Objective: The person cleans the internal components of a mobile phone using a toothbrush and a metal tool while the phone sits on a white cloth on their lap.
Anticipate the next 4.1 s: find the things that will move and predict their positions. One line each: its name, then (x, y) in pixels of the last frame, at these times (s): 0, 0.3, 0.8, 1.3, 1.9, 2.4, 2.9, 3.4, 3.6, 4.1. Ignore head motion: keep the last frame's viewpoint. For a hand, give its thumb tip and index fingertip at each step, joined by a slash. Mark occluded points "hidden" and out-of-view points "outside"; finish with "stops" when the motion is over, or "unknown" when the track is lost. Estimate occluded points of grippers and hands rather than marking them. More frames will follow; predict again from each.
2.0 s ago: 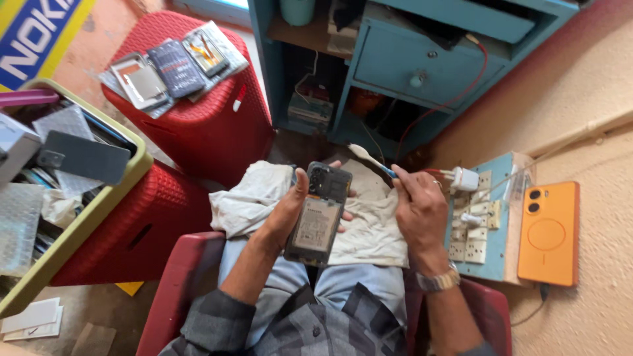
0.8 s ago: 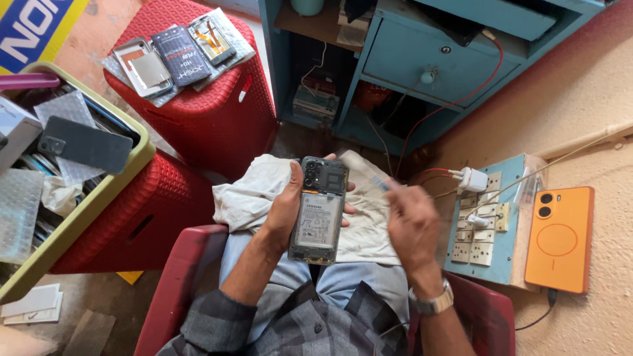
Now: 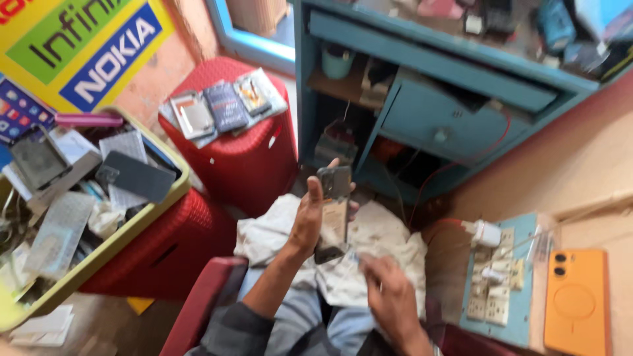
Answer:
opened phone with exposed battery: (334, 210) (358, 237) (340, 223) (326, 212) (327, 209) (321, 216) (323, 218) stops
blue and white toothbrush: (354, 259) (371, 232) (353, 255) (388, 259) (357, 268) (385, 253) (372, 267) (402, 274) (400, 267) (384, 260)
left hand: (309, 182)/(333, 164) (339, 200)/(365, 182) (312, 193)/(334, 174) (286, 186)/(317, 167) (289, 188)/(327, 178) (285, 191)/(321, 184) (289, 192)/(324, 183) (284, 193)/(323, 185) (286, 191)/(330, 186) (289, 192)/(322, 181)
right hand: (367, 269)/(360, 254) (377, 249)/(376, 234) (365, 274)/(361, 257) (396, 272)/(394, 259) (370, 281)/(367, 275) (393, 266)/(391, 254) (380, 281)/(380, 267) (409, 290)/(411, 279) (405, 286)/(407, 275) (391, 275)/(389, 262)

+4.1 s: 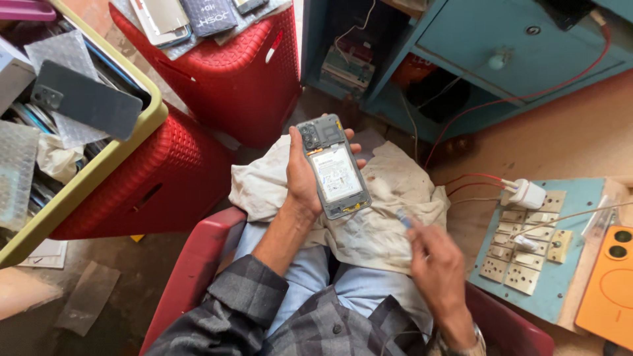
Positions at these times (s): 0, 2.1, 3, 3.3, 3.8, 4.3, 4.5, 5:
opened phone with exposed battery: (333, 166) (340, 173) (356, 183) (367, 200) (369, 195) stops
slim silver metal tool: hidden hidden (524, 175) (473, 209) (438, 254) (427, 259) (423, 260) (421, 264)
left hand: (289, 129)/(331, 115) (331, 141)/(365, 146) (355, 168)/(369, 164) (370, 184)/(378, 180) (378, 191)/(374, 181) (381, 185)/(371, 173) stops

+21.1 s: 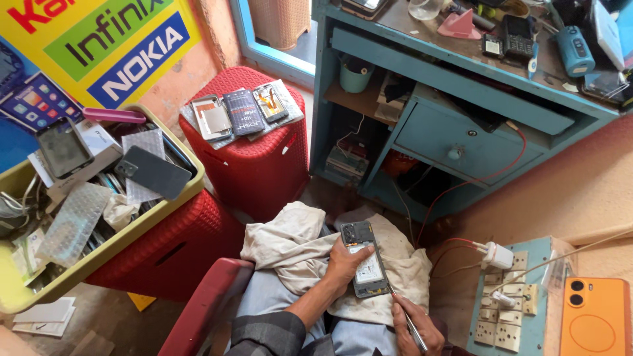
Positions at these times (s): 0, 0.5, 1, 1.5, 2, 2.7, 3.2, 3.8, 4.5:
left hand: (372, 248)/(362, 237) (374, 262)/(361, 249) (376, 255)/(367, 241) stops

